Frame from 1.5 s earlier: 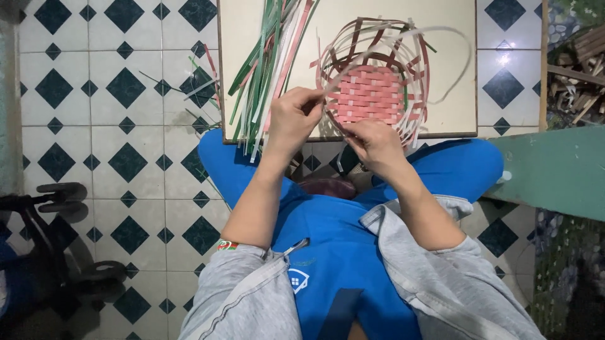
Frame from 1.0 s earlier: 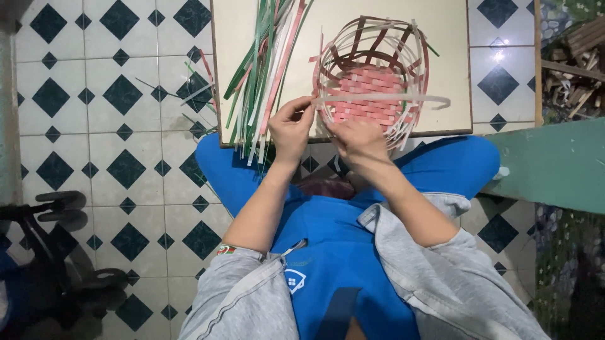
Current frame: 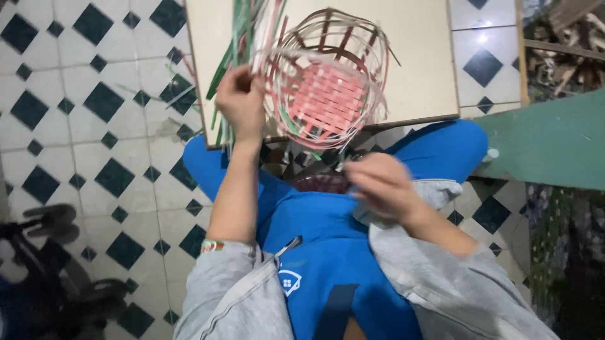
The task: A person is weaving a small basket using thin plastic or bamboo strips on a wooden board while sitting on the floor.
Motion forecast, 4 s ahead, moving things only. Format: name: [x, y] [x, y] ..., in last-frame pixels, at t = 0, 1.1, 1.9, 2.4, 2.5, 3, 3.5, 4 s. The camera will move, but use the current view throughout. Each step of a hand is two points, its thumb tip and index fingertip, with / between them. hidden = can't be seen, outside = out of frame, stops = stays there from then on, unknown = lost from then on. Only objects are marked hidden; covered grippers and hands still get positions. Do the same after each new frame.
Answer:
pink woven basket: [327, 81] [342, 87] [341, 86] [341, 89] [343, 85] [348, 88] stops
long white plastic strip: [317, 57] [340, 51] [350, 47] [309, 44] [318, 49] [351, 58] [351, 58] [380, 60]
left hand: [259, 77]/[253, 66] [312, 34]/outside [292, 46]/[304, 42] [333, 129]/[346, 93] [331, 139]/[344, 110] [343, 127]/[362, 92] [320, 107]/[361, 99] [355, 130]/[382, 84]
right hand: [359, 187]/[355, 176] [336, 141]/[340, 139] [334, 144]/[341, 138] [341, 154]/[343, 143] [353, 160]/[344, 140] [404, 81]/[409, 83] [405, 86]/[400, 84] [401, 90]/[405, 92]

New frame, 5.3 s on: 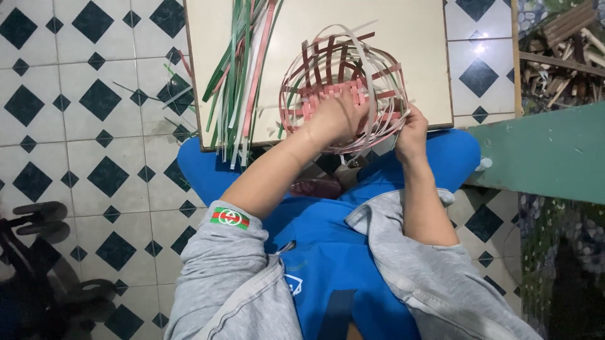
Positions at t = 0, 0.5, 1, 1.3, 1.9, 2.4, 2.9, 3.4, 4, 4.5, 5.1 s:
long white plastic strip: [368, 72] [367, 71] [364, 71] [368, 69] [368, 71] [363, 69] [366, 71] [369, 71] [362, 69] [402, 75] [364, 69]
left hand: [354, 125]/[367, 110] [356, 131]/[369, 107] [361, 134]/[368, 103] [359, 133]/[369, 104] [359, 133]/[368, 102] [357, 125]/[368, 101] [355, 123]/[369, 98] [352, 124]/[373, 96] [350, 129]/[365, 98] [357, 116]/[374, 99] [359, 119]/[368, 102]
right hand: [382, 113]/[387, 102] [374, 119]/[382, 103] [375, 124]/[379, 109] [379, 119]/[382, 110] [384, 108]/[390, 102] [376, 100]/[382, 98] [370, 102]/[382, 93] [371, 101]/[380, 98] [365, 102]/[376, 98] [407, 75]/[410, 65] [378, 78]/[382, 78]

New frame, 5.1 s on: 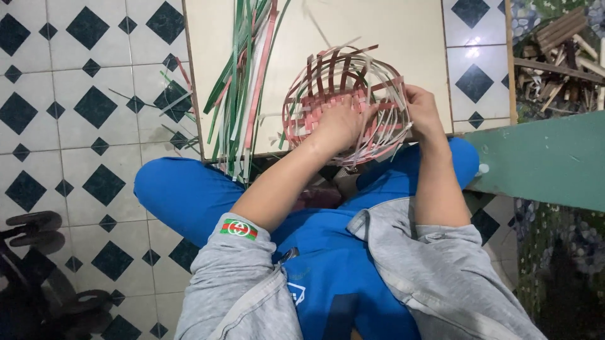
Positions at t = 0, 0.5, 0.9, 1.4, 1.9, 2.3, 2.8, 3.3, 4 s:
left hand: [362, 131]/[371, 113] [358, 127]/[362, 118] [364, 124]/[360, 122] [359, 125]/[364, 123] [356, 127]/[363, 120] [357, 128]/[361, 103] [358, 122]/[359, 100] [359, 125]/[360, 121] [341, 132]/[356, 116]
right hand: [382, 92]/[386, 91] [413, 94]/[413, 82] [399, 94]/[396, 86] [379, 103]/[381, 108] [390, 95]/[390, 97] [397, 93]/[396, 92] [367, 87]/[367, 96] [382, 90]/[379, 88] [379, 109]/[380, 100]

